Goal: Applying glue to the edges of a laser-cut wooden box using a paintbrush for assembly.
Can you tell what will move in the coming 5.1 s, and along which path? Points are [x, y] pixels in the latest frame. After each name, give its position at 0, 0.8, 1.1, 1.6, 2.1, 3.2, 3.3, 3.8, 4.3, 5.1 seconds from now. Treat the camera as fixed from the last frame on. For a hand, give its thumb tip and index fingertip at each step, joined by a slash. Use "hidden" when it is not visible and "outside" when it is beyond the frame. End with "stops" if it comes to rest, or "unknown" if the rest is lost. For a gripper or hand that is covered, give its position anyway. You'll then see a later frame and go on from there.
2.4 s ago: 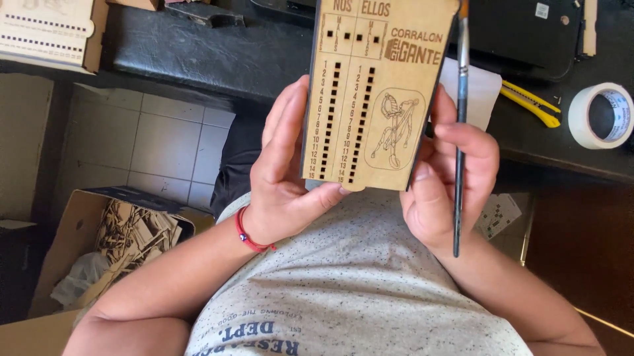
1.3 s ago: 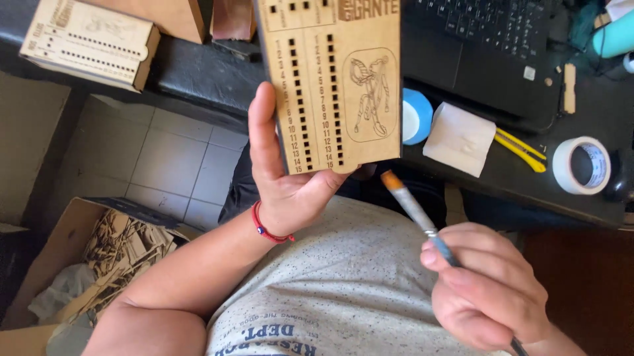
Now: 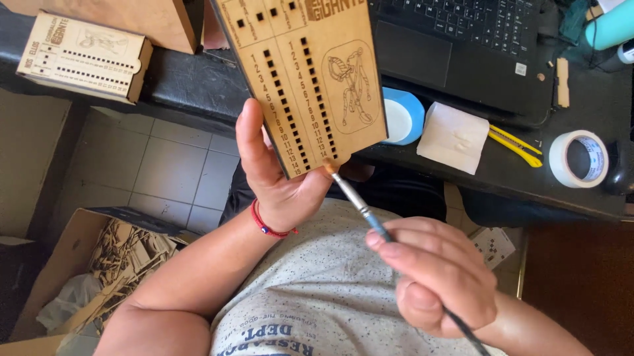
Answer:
engraved wooden box: [305, 74] [378, 105] [382, 122] [365, 136] [312, 117] [318, 119] [318, 119] [320, 118] [341, 128] [332, 122]
paintbrush with dark handle: [401, 252] [427, 175] [409, 189] [377, 207] [498, 138] [482, 115] [483, 115] [506, 109] [501, 115] [398, 184]
left hand: [332, 155]/[249, 108] [358, 194]/[316, 92] [351, 192]/[328, 102] [321, 189]/[341, 127] [283, 169]/[302, 124] [289, 164]/[305, 116] [289, 164]/[304, 115] [291, 164]/[306, 116] [308, 171]/[324, 123] [294, 169]/[317, 122]
right hand: [418, 293]/[388, 242] [409, 222]/[416, 186] [394, 225]/[396, 198] [378, 234]/[367, 216] [464, 126]/[465, 122] [459, 108]/[459, 121] [461, 107]/[457, 116] [473, 100]/[473, 108] [526, 101]/[508, 109] [375, 184]/[395, 168]

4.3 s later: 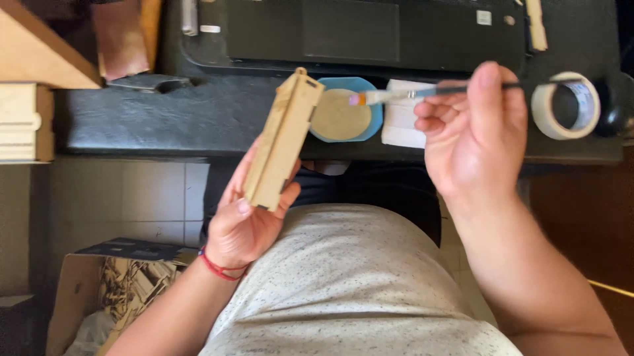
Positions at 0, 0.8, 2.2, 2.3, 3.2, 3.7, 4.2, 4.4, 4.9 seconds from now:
engraved wooden box: [283, 140] [269, 138] [232, 134] [234, 135] [235, 135] [243, 137] [245, 146] [254, 153] [263, 164]
paintbrush with dark handle: [461, 90] [344, 216] [317, 316] [345, 291] [329, 316] [329, 320] [391, 249] [389, 274] [414, 221]
left hand: [252, 204]/[266, 136] [233, 209]/[257, 138] [207, 227]/[210, 133] [208, 229]/[210, 132] [208, 229]/[213, 133] [214, 234]/[219, 133] [210, 239]/[224, 136] [214, 244]/[231, 139] [216, 251]/[243, 145]
right hand: [487, 69]/[468, 80] [320, 217]/[335, 200] [301, 320]/[297, 294] [314, 300]/[311, 275] [314, 326]/[324, 302] [322, 333]/[325, 319] [375, 266]/[373, 244] [379, 278]/[384, 251] [397, 223]/[398, 200]

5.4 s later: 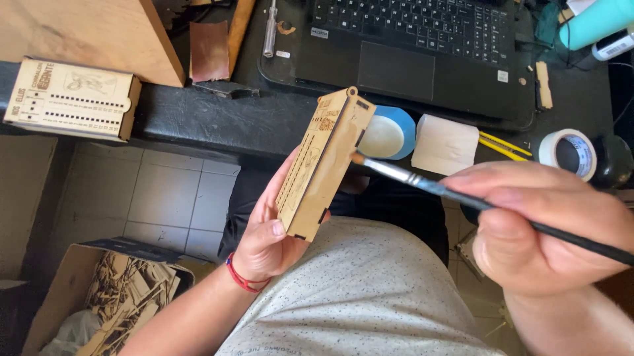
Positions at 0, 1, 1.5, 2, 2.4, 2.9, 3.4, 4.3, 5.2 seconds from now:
engraved wooden box: [325, 164] [322, 154] [322, 157] [325, 161] [327, 177] [331, 180] [334, 182] [335, 181] [339, 191]
paintbrush with dark handle: [485, 206] [454, 253] [472, 249] [501, 190] [527, 128] [535, 153] [522, 177] [535, 179] [555, 165]
left hand: [286, 225]/[303, 148] [289, 220]/[298, 145] [289, 221]/[298, 145] [288, 224]/[306, 147] [283, 229]/[314, 154] [288, 236]/[313, 156] [292, 238]/[315, 156] [294, 238]/[312, 155] [293, 243]/[318, 162]
right hand: [492, 207]/[492, 188] [420, 232]/[415, 237] [444, 240]/[444, 225] [487, 191]/[498, 178] [542, 135]/[555, 122] [546, 159]/[561, 145] [525, 187]/[535, 166] [517, 183]/[534, 169] [554, 161]/[552, 148]

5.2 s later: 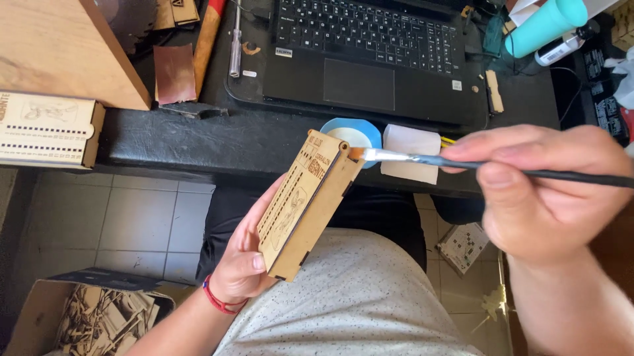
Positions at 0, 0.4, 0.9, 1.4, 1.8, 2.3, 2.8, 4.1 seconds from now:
paintbrush with dark handle: [493, 168] [500, 178] [490, 217] [508, 187] [493, 222] [476, 253] [475, 246] [495, 251]
left hand: [265, 259]/[289, 176] [264, 258]/[290, 178] [256, 252]/[294, 176] [259, 254]/[294, 178] [266, 256]/[294, 176] [270, 257]/[289, 174] [272, 258]/[290, 175] [279, 258]/[295, 174]
right hand: [491, 164]/[491, 153] [505, 180]/[514, 166] [497, 220]/[509, 206] [524, 205]/[537, 186] [486, 244]/[515, 222] [449, 240]/[460, 219] [452, 241]/[466, 230] [467, 243]/[481, 223]

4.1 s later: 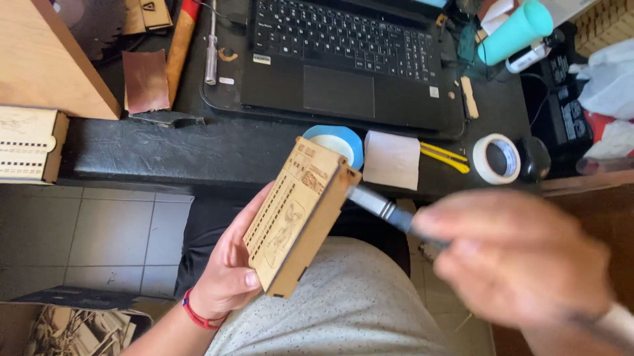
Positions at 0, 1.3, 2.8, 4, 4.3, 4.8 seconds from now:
engraved wooden box: [301, 216] [308, 218] stops
paintbrush with dark handle: [475, 259] [497, 209] [486, 198] [486, 261] [498, 218] [482, 203]
left hand: [258, 275]/[275, 184] [265, 276]/[283, 187] [271, 274]/[290, 190] [263, 267]/[289, 189] [260, 267]/[293, 191] [259, 266]/[296, 190]
right hand: [449, 250]/[461, 233] [498, 210]/[496, 198] [467, 190]/[472, 179] [484, 260]/[487, 243] [503, 227]/[524, 213] [489, 211]/[521, 206]

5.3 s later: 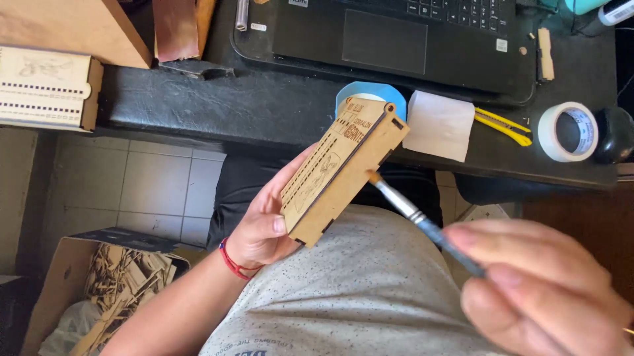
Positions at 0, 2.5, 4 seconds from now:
engraved wooden box: [343, 170] [303, 155] [270, 153]
paintbrush with dark handle: [480, 274] [555, 241] [507, 189]
left hand: [287, 225]/[321, 148] [276, 227]/[268, 131] [278, 208]/[227, 148]
right hand: [458, 296]/[490, 265] [620, 271]/[584, 242] [461, 225]/[498, 205]

